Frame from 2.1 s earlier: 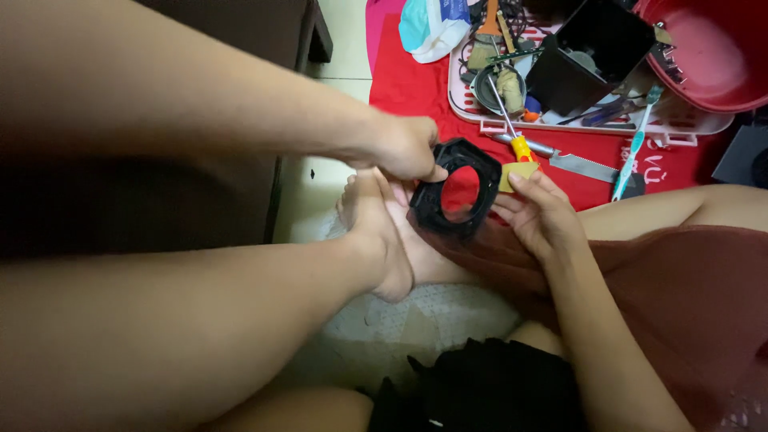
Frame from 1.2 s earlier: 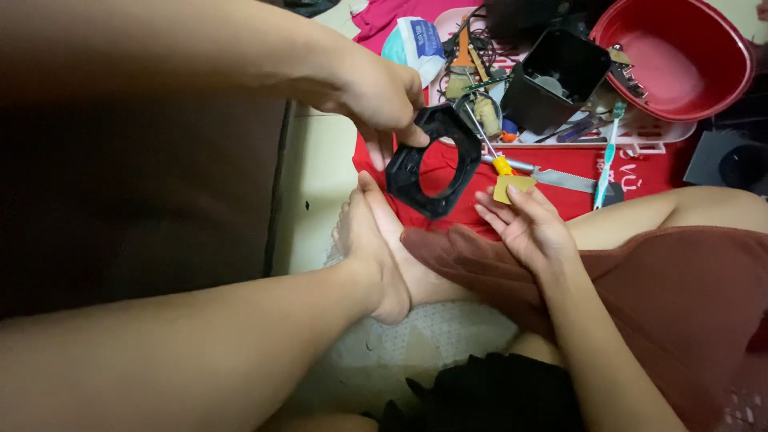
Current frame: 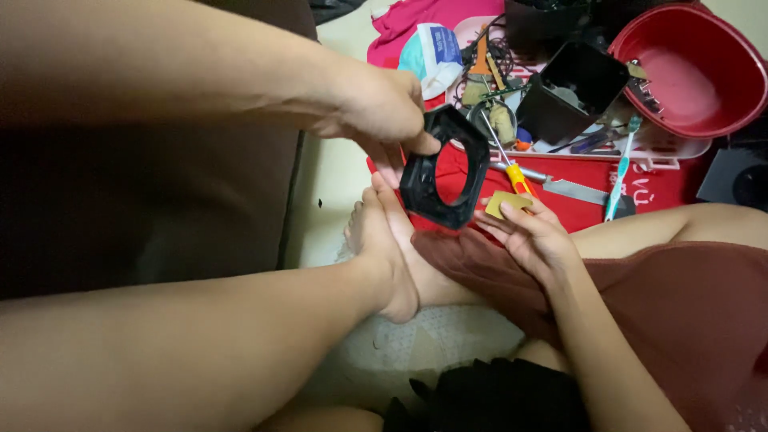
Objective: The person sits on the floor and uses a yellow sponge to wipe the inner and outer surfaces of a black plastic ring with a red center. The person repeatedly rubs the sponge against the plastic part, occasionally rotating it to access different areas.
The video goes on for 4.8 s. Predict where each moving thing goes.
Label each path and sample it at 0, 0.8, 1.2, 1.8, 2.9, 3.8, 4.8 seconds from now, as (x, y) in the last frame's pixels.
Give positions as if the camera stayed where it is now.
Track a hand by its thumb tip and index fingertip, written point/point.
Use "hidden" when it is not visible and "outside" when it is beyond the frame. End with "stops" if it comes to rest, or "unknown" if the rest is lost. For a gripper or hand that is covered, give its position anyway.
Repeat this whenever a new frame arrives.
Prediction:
black plastic ring frame: (445, 168) (457, 200) (451, 200) (458, 200) (454, 146) (453, 221) (457, 189)
left hand: (356, 195)/(384, 215) (361, 190)/(394, 203) (357, 190)/(391, 192) (361, 191)/(396, 207) (365, 191)/(400, 206) (369, 193)/(400, 198) (362, 179)/(401, 204)
right hand: (505, 206)/(512, 205) (511, 194)/(518, 188) (506, 196)/(516, 190) (503, 195)/(511, 191) (513, 195)/(515, 190) (497, 205)/(503, 199) (499, 198)/(506, 193)

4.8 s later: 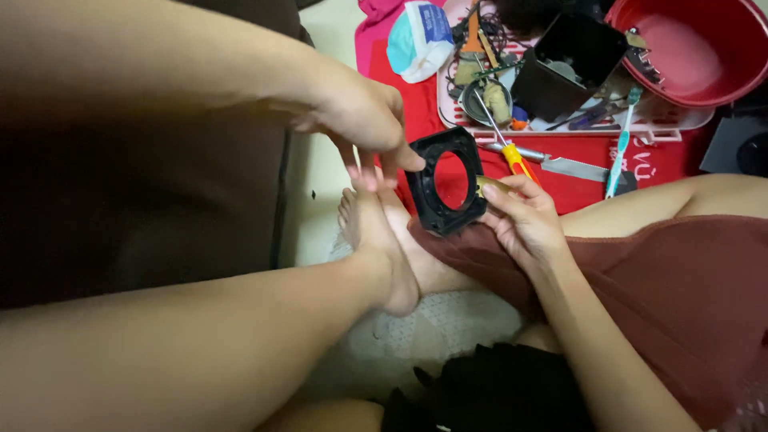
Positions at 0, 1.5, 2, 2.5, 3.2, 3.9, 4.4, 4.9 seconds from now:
black plastic ring frame: (446, 180) (443, 196) (426, 208) (431, 198) (433, 202) (438, 198) (440, 200) (452, 181)
left hand: (346, 175)/(389, 198) (332, 180)/(372, 187) (344, 183)/(368, 190) (332, 180)/(373, 185) (335, 185)/(373, 185) (340, 176)/(371, 186) (344, 177)/(376, 179) (347, 178)/(373, 192)
right hand: (491, 187)/(499, 181) (497, 181)/(496, 171) (477, 193)/(468, 182) (481, 185)/(476, 169) (485, 182)/(479, 175) (489, 179)/(488, 170) (478, 189)/(473, 175) (488, 180)/(488, 162)

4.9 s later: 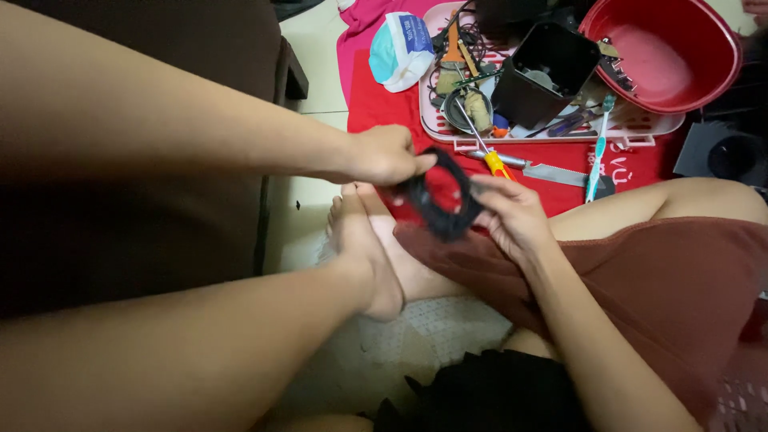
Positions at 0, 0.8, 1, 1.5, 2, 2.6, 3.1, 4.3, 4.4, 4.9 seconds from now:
black plastic ring frame: (440, 193) (414, 161) (369, 143) (382, 147) (421, 143) (416, 165) (414, 211) (422, 192) (426, 183) (423, 184)
small yellow sponge pad: (482, 188) (503, 168) (505, 169) (509, 169) (505, 170) (463, 150) (467, 209) (453, 211) (468, 197) (460, 204)
left hand: (338, 192)/(364, 204) (377, 143)/(384, 147) (329, 124)/(331, 124) (342, 130)/(354, 120) (392, 129)/(396, 125) (390, 158)/(386, 168) (395, 198)/(386, 205) (410, 200)/(402, 194) (411, 197)/(403, 187) (413, 195)/(408, 187)
right hand: (476, 192)/(476, 174) (505, 172)/(507, 177) (505, 171)/(508, 174) (507, 171)/(511, 177) (507, 163)/(507, 167) (452, 153)/(464, 143) (451, 205)/(458, 200) (452, 207)/(454, 207) (461, 195)/(472, 198) (455, 200)/(462, 204)

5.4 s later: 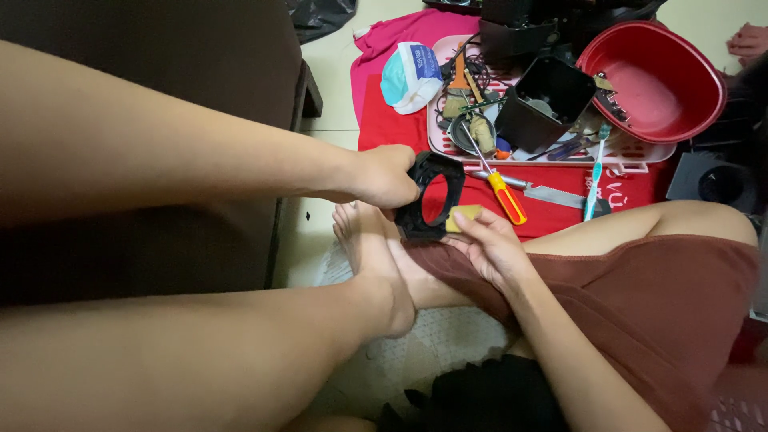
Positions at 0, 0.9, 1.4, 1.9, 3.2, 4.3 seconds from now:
left hand: (419, 207)/(411, 200) (388, 203)/(408, 215) (383, 215)/(392, 233) (420, 218)/(412, 213) (418, 217)/(409, 211) (439, 184)/(416, 166)

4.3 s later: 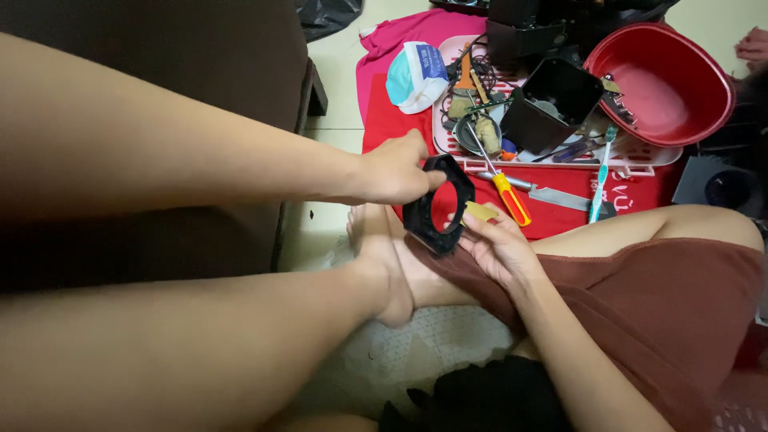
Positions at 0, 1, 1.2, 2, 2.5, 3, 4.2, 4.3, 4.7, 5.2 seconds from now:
black plastic ring frame: (439, 204) (443, 211) (443, 211) (439, 218) (438, 218) (437, 219) (439, 222) (439, 218) (442, 231) (442, 223)
small yellow sponge pad: (480, 214) (486, 207) (484, 208) (479, 209) (478, 212) (480, 211) (488, 208) (486, 202) (460, 200) (478, 185)
left hand: (442, 183)/(420, 164) (432, 216)/(422, 214) (431, 213)/(421, 212) (427, 218)/(418, 217) (427, 215)/(418, 212) (425, 218)/(418, 214) (423, 217)/(418, 211) (425, 216)/(423, 206) (423, 220)/(429, 206) (453, 195)/(436, 172)
right hand: (467, 216)/(478, 212) (480, 204)/(487, 203) (479, 204)/(485, 201) (476, 209)/(482, 203) (474, 210)/(482, 205) (477, 207)/(485, 203) (478, 206)/(487, 203) (482, 203)/(492, 199) (460, 209)/(454, 199) (481, 193)/(469, 192)

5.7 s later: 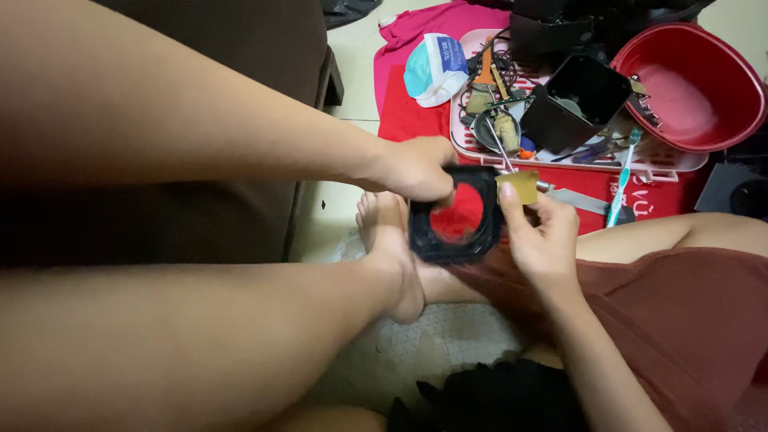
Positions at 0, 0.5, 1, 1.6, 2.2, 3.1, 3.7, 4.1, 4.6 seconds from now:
black plastic ring frame: (455, 214) (440, 208) (438, 204) (439, 205) (445, 211) (444, 233) (413, 171) (417, 158) (416, 167)
small yellow sponge pad: (518, 187) (493, 200) (485, 206) (495, 196) (511, 190) (521, 192) (541, 212) (550, 196) (541, 194)
left hand: (443, 206)/(446, 200) (439, 191)/(442, 191) (437, 192)/(440, 189) (450, 190)/(443, 188) (456, 195)/(457, 193) (452, 207)/(443, 207) (429, 159)/(426, 163) (428, 146)/(420, 145) (429, 157)/(420, 152)
right hand: (505, 187)/(500, 213) (497, 201)/(513, 248) (487, 211)/(510, 259) (498, 205)/(519, 250) (509, 188)/(530, 244) (521, 196)/(556, 233) (543, 212)/(577, 246) (551, 195)/(580, 228) (544, 193)/(574, 224)

